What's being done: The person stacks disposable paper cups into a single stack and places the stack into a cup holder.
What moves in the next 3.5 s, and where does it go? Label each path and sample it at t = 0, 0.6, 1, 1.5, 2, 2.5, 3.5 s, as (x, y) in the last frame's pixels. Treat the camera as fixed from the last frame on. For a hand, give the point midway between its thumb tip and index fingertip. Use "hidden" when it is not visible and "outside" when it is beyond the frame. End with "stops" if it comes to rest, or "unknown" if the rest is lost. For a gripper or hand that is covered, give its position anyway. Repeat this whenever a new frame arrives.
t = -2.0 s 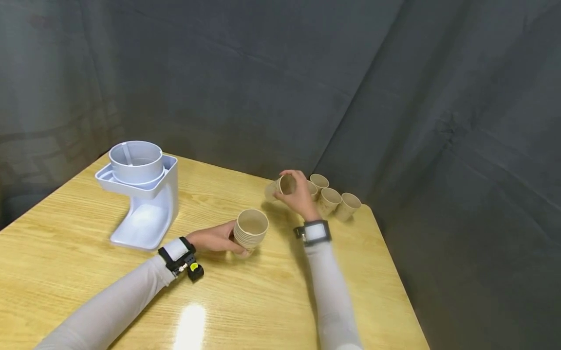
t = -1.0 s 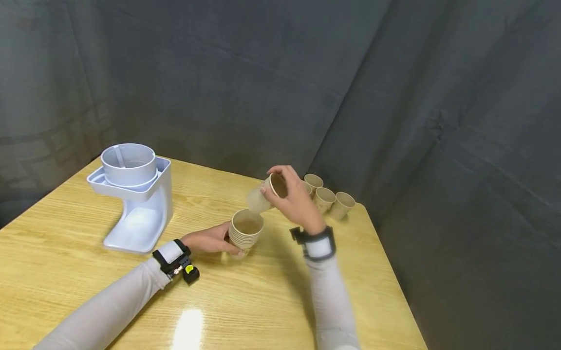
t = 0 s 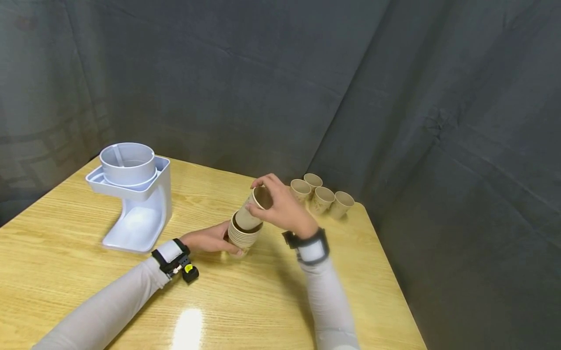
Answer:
brown paper cup: (253, 208) (250, 211) (248, 213) (246, 215) (243, 221) (239, 224) (248, 220)
right hand: (252, 199) (244, 205) (241, 212) (237, 217) (236, 223) (233, 231) (275, 189)

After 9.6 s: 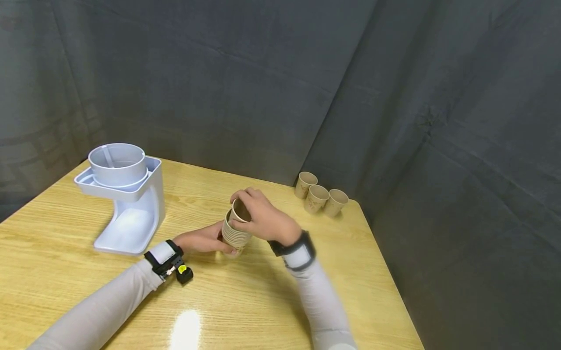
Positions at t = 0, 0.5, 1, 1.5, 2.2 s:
brown paper cup: (240, 213) (234, 218) (231, 222) (234, 216) (241, 218)
right hand: (232, 214) (227, 219) (225, 222) (223, 220) (278, 189)

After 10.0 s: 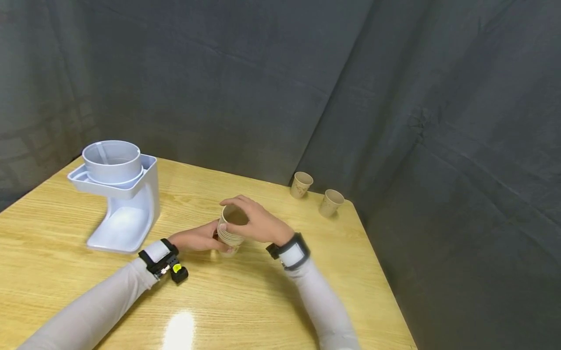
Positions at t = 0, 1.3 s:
right hand: (222, 216) (318, 193)

